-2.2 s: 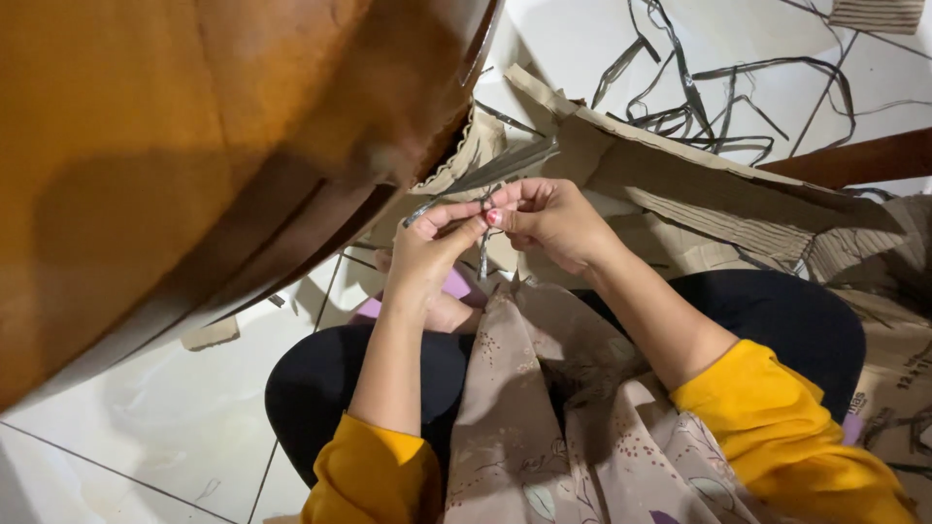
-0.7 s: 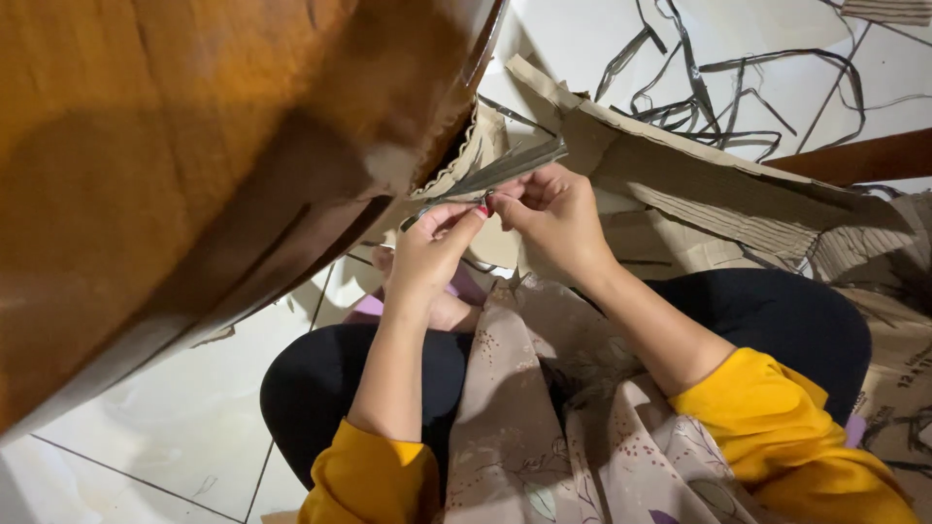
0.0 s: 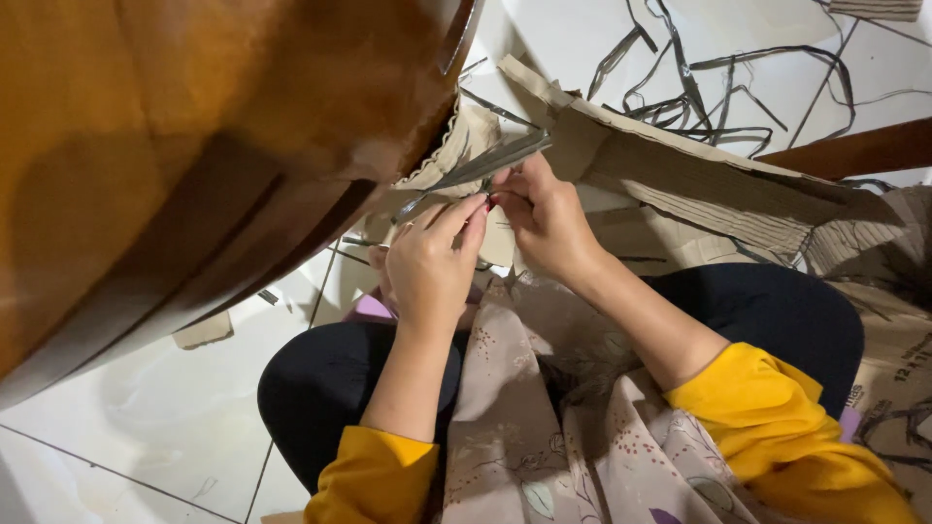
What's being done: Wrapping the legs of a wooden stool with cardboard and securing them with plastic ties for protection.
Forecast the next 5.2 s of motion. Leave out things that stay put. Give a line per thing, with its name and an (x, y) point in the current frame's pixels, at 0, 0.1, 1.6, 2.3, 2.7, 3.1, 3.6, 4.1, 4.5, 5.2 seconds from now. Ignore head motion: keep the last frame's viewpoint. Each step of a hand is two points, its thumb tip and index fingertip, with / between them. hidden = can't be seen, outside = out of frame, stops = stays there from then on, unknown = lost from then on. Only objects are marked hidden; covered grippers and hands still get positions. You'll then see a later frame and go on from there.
long dark plastic tie: (615, 57) (615, 57) (615, 57) (615, 57) (615, 57) (589, 71) (568, 79) hidden hidden (511, 216)
long creased cardboard strip: (681, 160) (681, 160) (681, 160) (709, 161) (698, 173) stops
left hand: (483, 209)/(484, 196) (482, 207)/(483, 198) (499, 252)/(487, 239) (526, 263)/(533, 243) (532, 258)/(542, 244) (541, 249)/(548, 236) (468, 246)/(439, 268) (405, 213)/(398, 229) (435, 210)/(426, 217) (504, 208)/(495, 206)
right hand: (496, 196)/(497, 181) (496, 197)/(498, 183) (575, 164)/(577, 150) (595, 151)/(608, 111) (629, 124)/(614, 170) (608, 125)/(603, 136) (585, 105)/(584, 90) (482, 119)/(489, 128) (500, 149)/(499, 145) (527, 255)/(533, 259)

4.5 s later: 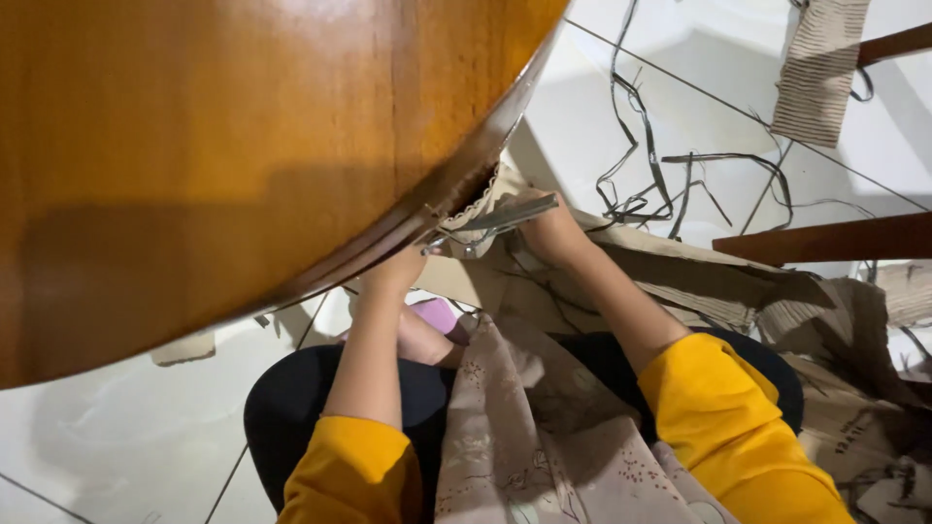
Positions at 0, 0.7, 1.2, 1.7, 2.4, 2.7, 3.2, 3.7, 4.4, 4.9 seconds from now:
short dark plastic tie: (463, 240) (476, 254) (474, 256) (475, 259) (476, 253) (476, 254) (479, 257) (471, 251) (454, 257) (462, 259)
long dark plastic tie: hidden (501, 270) (498, 280) (497, 289) (504, 292) (503, 258) (499, 254) (498, 266) (486, 245) (493, 224)
left hand: (432, 257)/(422, 263) (495, 263)/(486, 260) (503, 262)/(493, 262) (502, 273)/(489, 271) (531, 309)/(527, 305) (497, 259)/(487, 254) (493, 269)/(478, 272) (490, 276)/(489, 264) (443, 270)/(448, 272) (441, 261)/(450, 270)
right hand: (498, 211)/(497, 207) (512, 307)/(518, 312) (559, 293)/(562, 301) (495, 255)/(491, 251) (493, 279)/(493, 269) (505, 286)/(503, 272) (498, 266)/(503, 258) (506, 269)/(502, 249) (508, 239)/(500, 236) (503, 212)/(503, 218)

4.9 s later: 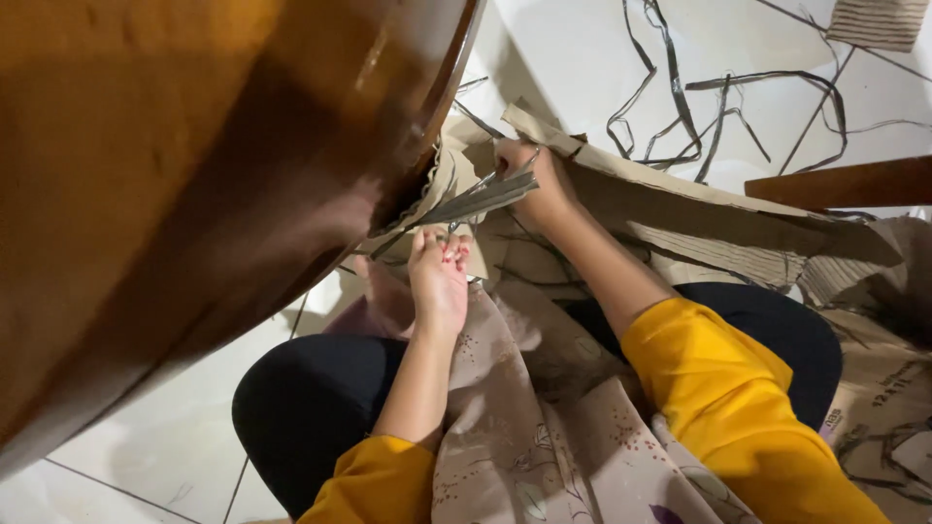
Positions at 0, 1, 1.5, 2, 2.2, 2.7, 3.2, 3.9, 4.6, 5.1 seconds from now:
short dark plastic tie: (451, 229) (466, 223) (461, 220) (464, 218) stops
long dark plastic tie: (485, 185) (475, 227) (474, 208) (483, 208) (486, 206) (483, 242) (481, 231) (480, 223) (482, 219) (483, 214)
left hand: (429, 232)/(439, 243) (442, 219)/(457, 235) (446, 208)/(453, 222) (478, 226)/(469, 226) (475, 229)/(464, 227) (479, 228)/(469, 222) (488, 227)/(472, 221) (482, 229)/(472, 221) (482, 219)/(474, 225) (477, 230)/(468, 238)
right hand: (497, 167)/(498, 174) (477, 238)/(489, 253) (492, 210)/(505, 219) (485, 214)/(496, 222) (510, 224)/(508, 231) (496, 273)/(491, 275) (503, 227)/(489, 215) (481, 244)/(477, 226) (483, 230)/(483, 219) (488, 220)/(491, 202)

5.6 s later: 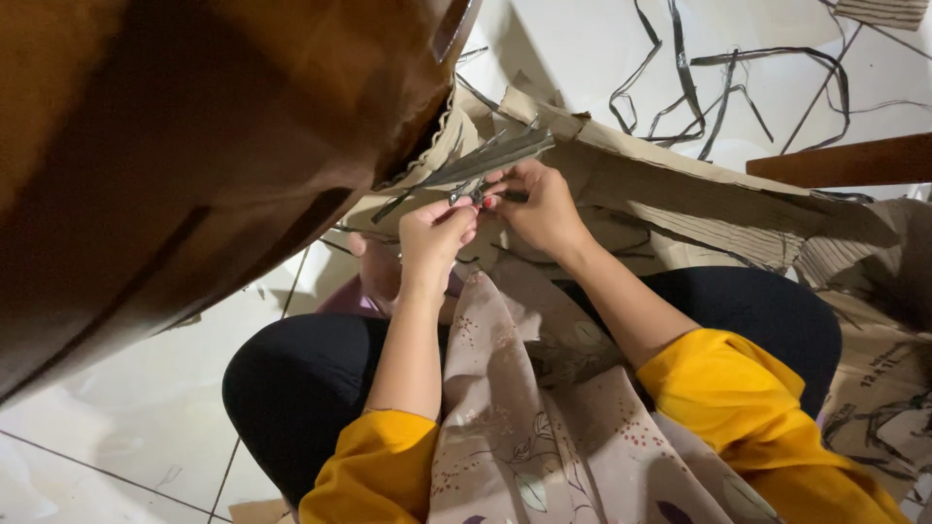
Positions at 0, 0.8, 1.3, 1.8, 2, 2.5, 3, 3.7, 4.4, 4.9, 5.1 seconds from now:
round wooden stool: (204, 153) (204, 153) (204, 153) (204, 153) (204, 153) (204, 153) (204, 153) (204, 153) outside outside outside
long dark plastic tie: (479, 194) (480, 187) (481, 187) (479, 190) (480, 191) (488, 181) (478, 180) (493, 161) (402, 200) (325, 233) (268, 254)
tied cardboard leg sleeve: (444, 143) (444, 143) (444, 143) (444, 143) (444, 143) (444, 143) (444, 143) (444, 143) (418, 187) (135, 238) outside
left hand: (475, 213)/(468, 200) (469, 210)/(474, 213) (480, 200)/(475, 201) (470, 207)/(472, 210) (463, 205)/(464, 213) (457, 208)/(462, 213) (447, 202)/(444, 210) (458, 257)/(451, 229) (441, 177)/(428, 181) (294, 226)/(263, 210) (220, 252)/(201, 231)
right hand: (479, 206)/(489, 186) (481, 208)/(486, 190) (484, 207)/(481, 194) (491, 216)/(484, 203) (487, 209)/(484, 198) (500, 172)/(509, 178) (501, 165)/(505, 161) (530, 140)/(524, 154) (426, 201)/(420, 187) (276, 245)/(302, 237) (232, 272)/(238, 242)

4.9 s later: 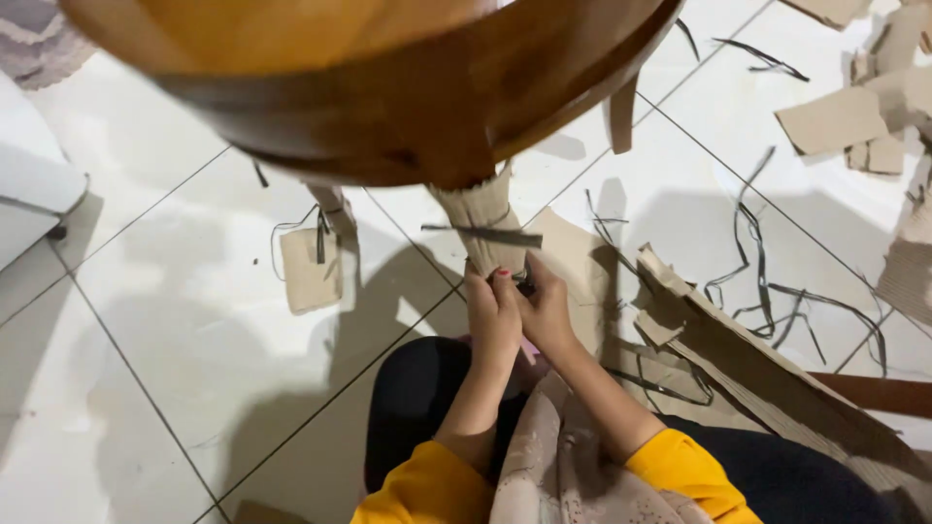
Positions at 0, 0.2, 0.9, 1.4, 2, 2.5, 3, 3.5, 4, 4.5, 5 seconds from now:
round wooden stool: (400, 65) (377, 54) (451, 95) (427, 112) (349, 142) (370, 138) (371, 139) (387, 152) (382, 175) (419, 174) (455, 181)
long dark plastic tie: (520, 281) (494, 275) hidden hidden hidden hidden hidden hidden hidden hidden hidden
tied cardboard leg sleeve: (484, 226) (451, 207) (432, 272) (406, 298) hidden hidden hidden hidden hidden hidden hidden
left hand: (504, 268)/(476, 253) (473, 260)/(447, 246) (437, 297)/(397, 283) (437, 303)/(372, 285) (603, 250)/(566, 235) (589, 208)/(557, 191) (565, 254)/(565, 248) (586, 245)/(566, 230) (589, 238)/(545, 228) (595, 316)/(573, 307) (653, 337)/(653, 321)
right hand: (493, 273)/(505, 278) (470, 275)/(478, 260) (448, 313)/(450, 311) (443, 309)/(450, 323) (558, 248)/(565, 233) (570, 227)/(575, 211) (568, 248)/(585, 231) (579, 259)/(589, 247) (573, 271)/(584, 261) (597, 321)/(602, 297) (687, 319)/(701, 291)

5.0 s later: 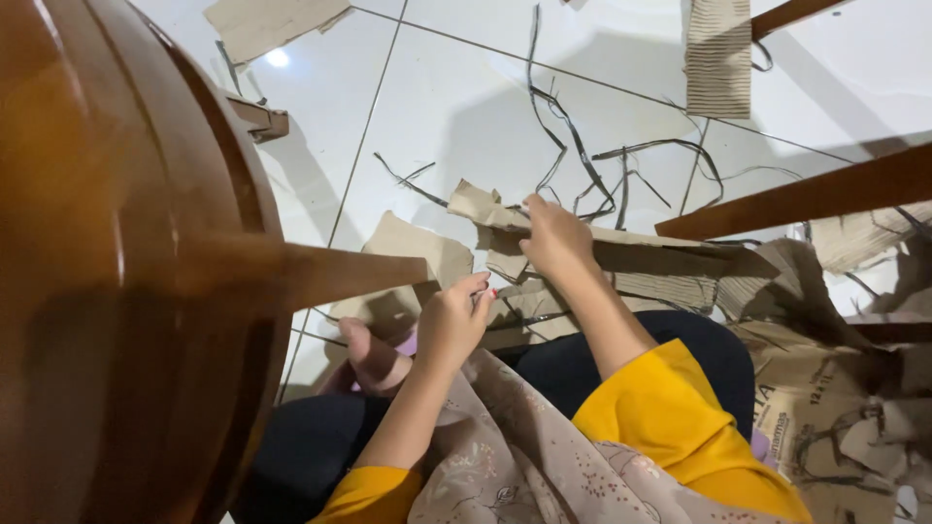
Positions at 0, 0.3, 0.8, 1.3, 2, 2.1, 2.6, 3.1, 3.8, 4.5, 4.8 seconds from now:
long creased cardboard strip: (604, 247) (562, 227) (522, 234) (568, 211) (565, 208) (565, 217) (557, 204) (546, 202) (528, 193) stops
short corrugated cardboard piece: (505, 255) (505, 255) (505, 255) (505, 255) (505, 255) (505, 255) (505, 255) (505, 255) (482, 255) (433, 355) (420, 321)
left hand: (490, 296)/(486, 276) (510, 266)/(473, 238) (450, 254)/(472, 279) (491, 288)/(481, 250) (523, 300)/(512, 274) (526, 302)/(511, 274) (506, 283)/(508, 263) (516, 319)/(517, 310) (516, 279)/(480, 245) (459, 351)/(468, 332) (423, 340)/(407, 315)
right hand: (525, 247)/(526, 212) (515, 216)/(519, 199) (488, 246)/(489, 209) (533, 216)/(535, 198) (518, 235)/(526, 205) (519, 241)/(520, 219) (534, 223)/(526, 204) (529, 248)/(530, 224) (516, 226)/(509, 224) (487, 357)/(435, 283) (466, 314)/(438, 248)

